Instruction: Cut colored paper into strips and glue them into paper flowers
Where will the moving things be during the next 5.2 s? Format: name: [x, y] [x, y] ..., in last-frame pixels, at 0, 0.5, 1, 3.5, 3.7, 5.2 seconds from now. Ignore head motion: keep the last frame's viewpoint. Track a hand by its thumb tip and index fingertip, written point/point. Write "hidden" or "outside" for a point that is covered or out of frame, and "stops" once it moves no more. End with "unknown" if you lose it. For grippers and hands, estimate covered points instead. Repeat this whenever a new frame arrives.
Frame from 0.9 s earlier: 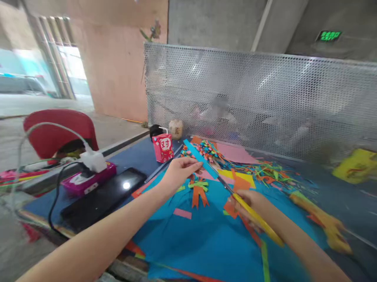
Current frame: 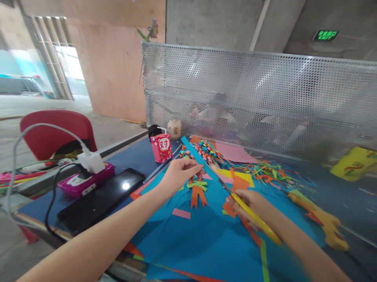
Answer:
narrow blue paper strip: [198, 157] [198, 159] [199, 160] [202, 160] [202, 161] [208, 169]
left hand: [207, 166]/[204, 173] [206, 168]/[206, 176] [209, 171]/[207, 178] [205, 165]/[204, 175] [207, 167]/[205, 177] [212, 173]/[210, 184]

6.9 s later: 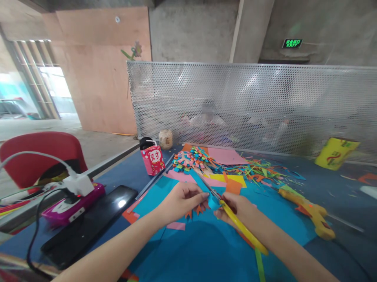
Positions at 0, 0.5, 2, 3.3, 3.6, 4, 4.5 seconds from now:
yellow-handled scissors: [229, 212] [228, 211] [241, 185] [246, 170] [244, 170] [246, 168] [251, 173]
narrow blue paper strip: [204, 188] [205, 190] [219, 168] [240, 169] [238, 169] [240, 166] [233, 158]
left hand: [210, 195]/[206, 207] [213, 200]/[207, 211] [198, 197]/[202, 192] [213, 181]/[212, 175] [213, 177]/[213, 176] [240, 154]/[236, 152] [229, 137]/[236, 146]
right hand: [213, 212]/[222, 212] [212, 212]/[218, 212] [228, 184]/[237, 180] [246, 178]/[248, 171] [241, 176]/[244, 169] [241, 173]/[245, 164] [237, 171]/[246, 170]

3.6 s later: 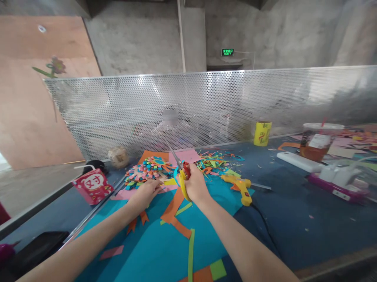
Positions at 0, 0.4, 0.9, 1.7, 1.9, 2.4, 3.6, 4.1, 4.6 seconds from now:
yellow-handled scissors: [181, 172] [183, 171] [183, 174] [171, 202] [170, 203] [171, 209] [186, 196] [181, 196] [174, 190]
narrow blue paper strip: [176, 173] [177, 170] [166, 165] [126, 194] [121, 198] [133, 202] [117, 210] hidden hidden
blue rectangular paper piece: hidden hidden hidden hidden hidden hidden hidden [106, 231] [97, 192]
left hand: [161, 187]/[164, 186] [182, 158]/[180, 156] [166, 145]/[177, 151] [123, 189]/[122, 193] [118, 187]/[119, 189] [136, 188]/[141, 188] [126, 214]/[131, 196] [103, 237]/[118, 215] [80, 193]/[86, 179]
right hand: [180, 179]/[181, 171] [179, 177]/[182, 167] [170, 177]/[179, 173] [161, 210]/[167, 199] [162, 211]/[170, 201] [165, 215]/[174, 213] [180, 197]/[193, 196] [177, 199]/[190, 200] [162, 195]/[174, 193]

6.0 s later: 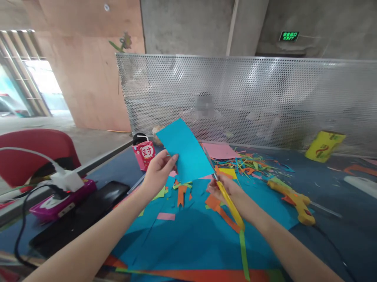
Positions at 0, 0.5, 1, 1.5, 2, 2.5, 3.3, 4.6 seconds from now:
blue rectangular paper piece: [185, 151] [171, 143] [174, 147] [174, 148] [176, 149] [178, 149] [188, 159] [193, 164]
left hand: [180, 157]/[178, 162] [164, 150]/[167, 152] [169, 153]/[171, 157] [169, 152]/[169, 158] [171, 154]/[167, 163] [172, 155]/[170, 162] [179, 161]/[174, 169] [184, 167]/[178, 174]
right hand: [206, 187]/[210, 186] [207, 188]/[214, 190] [207, 186]/[215, 193] [205, 186]/[215, 193] [205, 186]/[216, 193] [205, 185]/[217, 194] [206, 184]/[213, 190] [206, 185]/[212, 188]

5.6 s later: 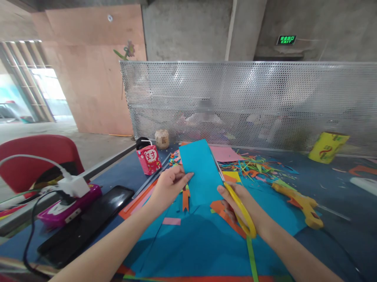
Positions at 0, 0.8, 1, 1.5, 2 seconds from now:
blue rectangular paper piece: [201, 172] [203, 176] [203, 176] [205, 179] [206, 181]
left hand: [193, 175]/[191, 178] [195, 177]/[189, 184] [195, 177]/[186, 184] [196, 180]/[186, 186] [197, 180]/[186, 188]

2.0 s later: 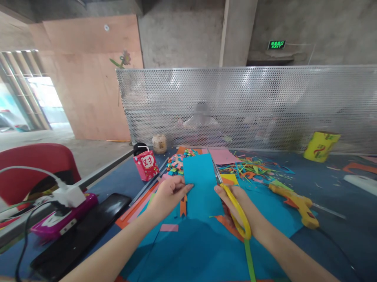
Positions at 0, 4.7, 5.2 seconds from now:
yellow-handled scissors: [225, 189] [219, 198] [218, 197]
blue rectangular paper piece: [202, 186] [177, 161] [179, 163]
left hand: [193, 185]/[182, 193] [172, 167]/[166, 176] [174, 168]/[168, 177]
right hand: [213, 185]/[217, 198] [204, 197]/[218, 205] unknown

